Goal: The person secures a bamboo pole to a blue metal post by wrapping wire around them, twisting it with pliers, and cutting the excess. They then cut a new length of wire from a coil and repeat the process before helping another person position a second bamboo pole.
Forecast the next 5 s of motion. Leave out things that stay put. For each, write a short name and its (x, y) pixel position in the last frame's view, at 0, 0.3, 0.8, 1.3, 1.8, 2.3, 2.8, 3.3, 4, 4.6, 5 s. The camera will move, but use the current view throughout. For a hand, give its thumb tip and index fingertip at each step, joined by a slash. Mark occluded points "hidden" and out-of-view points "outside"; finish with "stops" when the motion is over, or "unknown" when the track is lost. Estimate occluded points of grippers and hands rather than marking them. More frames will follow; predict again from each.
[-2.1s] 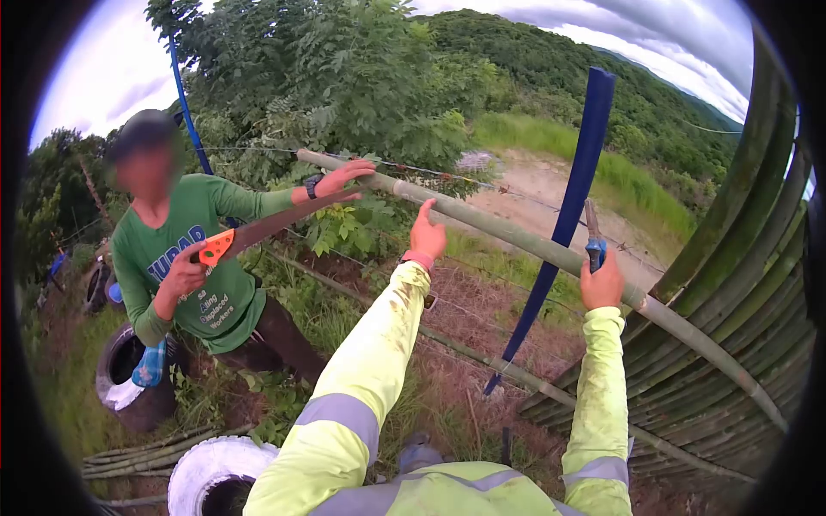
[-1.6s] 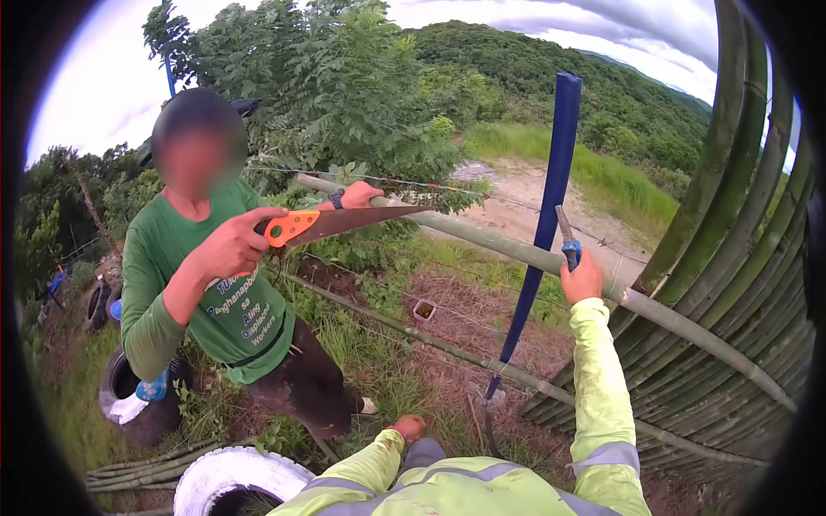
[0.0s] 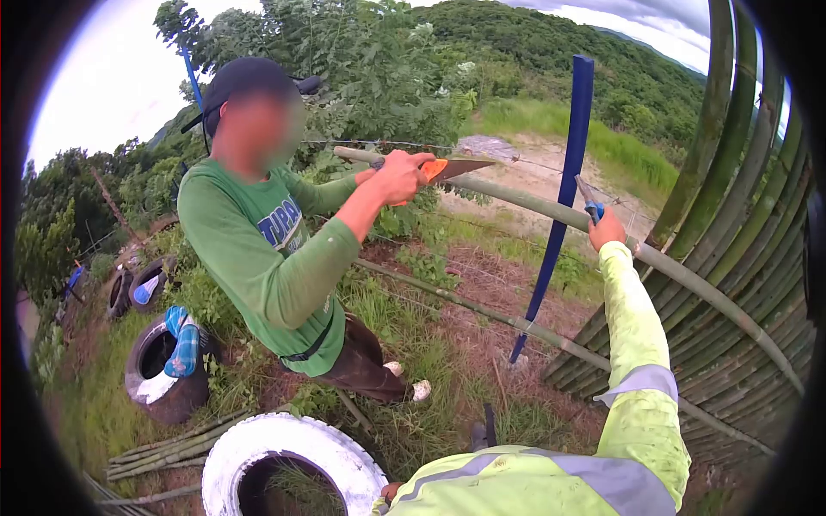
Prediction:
blue-handled pliers: (592, 205) (592, 204) (590, 205) (576, 358) outside outside outside (479, 514) (447, 506) stops
short length of tie wire: hidden hidden hidden hidden hidden hidden hidden hidden (511, 480) (510, 469) (508, 463)
left hand: (411, 483)/(408, 482) (414, 483)/(412, 481) (418, 488)/(419, 481) (438, 466)/(441, 461) (476, 435)/(475, 438) (544, 436)/(541, 438) (510, 494)/(508, 493) (508, 496)/(506, 496) (522, 476)/(521, 478) (527, 461)/(525, 462) (526, 451)/(524, 452)
right hand: (591, 220)/(603, 211) (591, 219)/(602, 210) (591, 220)/(603, 213) (577, 368)/(587, 360) outside outside outside (477, 514)/(472, 515) (445, 503)/(443, 506) stops

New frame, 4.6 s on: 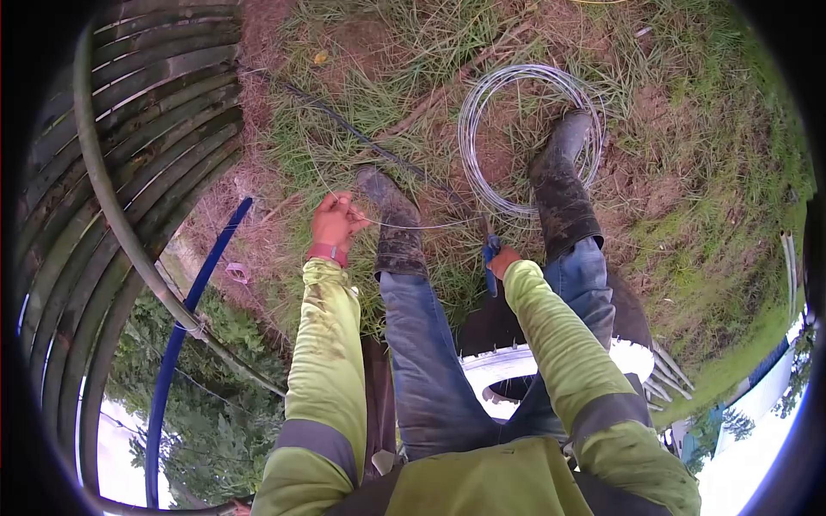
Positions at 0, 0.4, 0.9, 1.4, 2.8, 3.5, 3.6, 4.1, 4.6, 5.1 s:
blue-handled pliers: (492, 248) (492, 241) (491, 241) (492, 231) outside (215, 475) (252, 434) outside outside outside
short length of tie wire: (374, 222) (363, 239) (361, 239) (368, 243) outside (300, 468) (296, 461) (276, 509) outside outside
left hand: (345, 194)/(349, 192) (325, 214)/(329, 211) (325, 216)/(329, 212) (328, 215)/(331, 210) outside (313, 469)/(311, 460) (304, 462)/(301, 454) (286, 503)/(285, 498) outside (263, 515)/outside
right hand: (485, 261)/(493, 251) (490, 256)/(494, 247) (484, 252)/(485, 254) (489, 250)/(495, 250) outside (197, 474)/(198, 462) (235, 435)/(236, 424) outside outside/(246, 513) outside/(254, 515)

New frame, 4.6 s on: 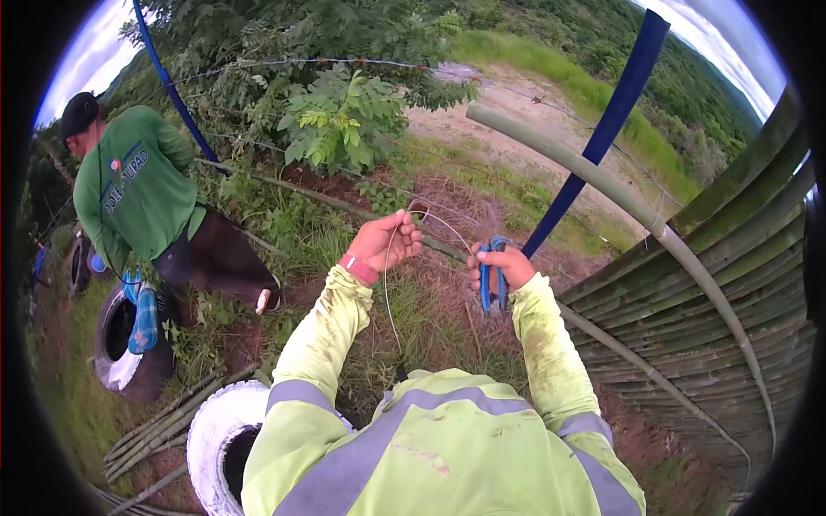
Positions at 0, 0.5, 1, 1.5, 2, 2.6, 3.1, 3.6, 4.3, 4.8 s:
blue-handled pliers: (493, 264) (484, 272) (490, 321) (484, 341) (462, 359) (462, 364) (470, 385) (472, 401) (501, 389) (504, 179)
short length of tie wire: (410, 213) (425, 214) (459, 296) (457, 357) (445, 368) (440, 368) (450, 389) (458, 407) hidden hidden
left hand: (401, 207)/(405, 217) (411, 202)/(421, 214) (450, 304)/(456, 281) (444, 366)/(445, 342) (435, 370)/(426, 363) (428, 376)/(422, 370) (442, 395)/(434, 389) (447, 409)/(441, 406) (373, 410)/(383, 404) (393, 324)/(392, 329)
right hand: (482, 253)/(476, 249) (478, 270)/(471, 264) (478, 315)/(476, 311) (473, 355)/(470, 345) (457, 380)/(464, 357) (459, 380)/(461, 365) (466, 397)/(466, 381) (469, 415)/(472, 398) (498, 381)/(495, 382) (491, 225)/(517, 174)

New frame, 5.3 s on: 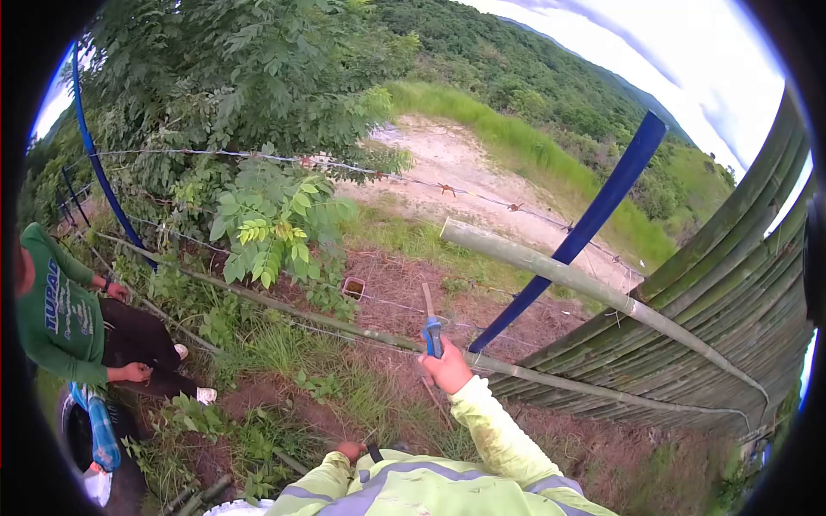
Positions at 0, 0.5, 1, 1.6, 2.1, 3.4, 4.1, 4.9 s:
blue-handled pliers: (432, 329) (442, 342) (466, 269) hidden hidden hidden hidden hidden
left hand: (363, 447)/(361, 447) (365, 430)/(363, 436) (363, 449)/(359, 451) (343, 448)/(345, 441) (414, 426)/(411, 423) (428, 472)/(424, 467) (414, 482)/(410, 479) (468, 456)/(460, 454)
right hand: (423, 352)/(425, 333) (432, 363)/(431, 348) (451, 301)/(462, 286) (464, 471)/(467, 468) (466, 486)/(465, 483) (488, 515)/outside (498, 501)/(499, 500) (489, 515)/(488, 514)

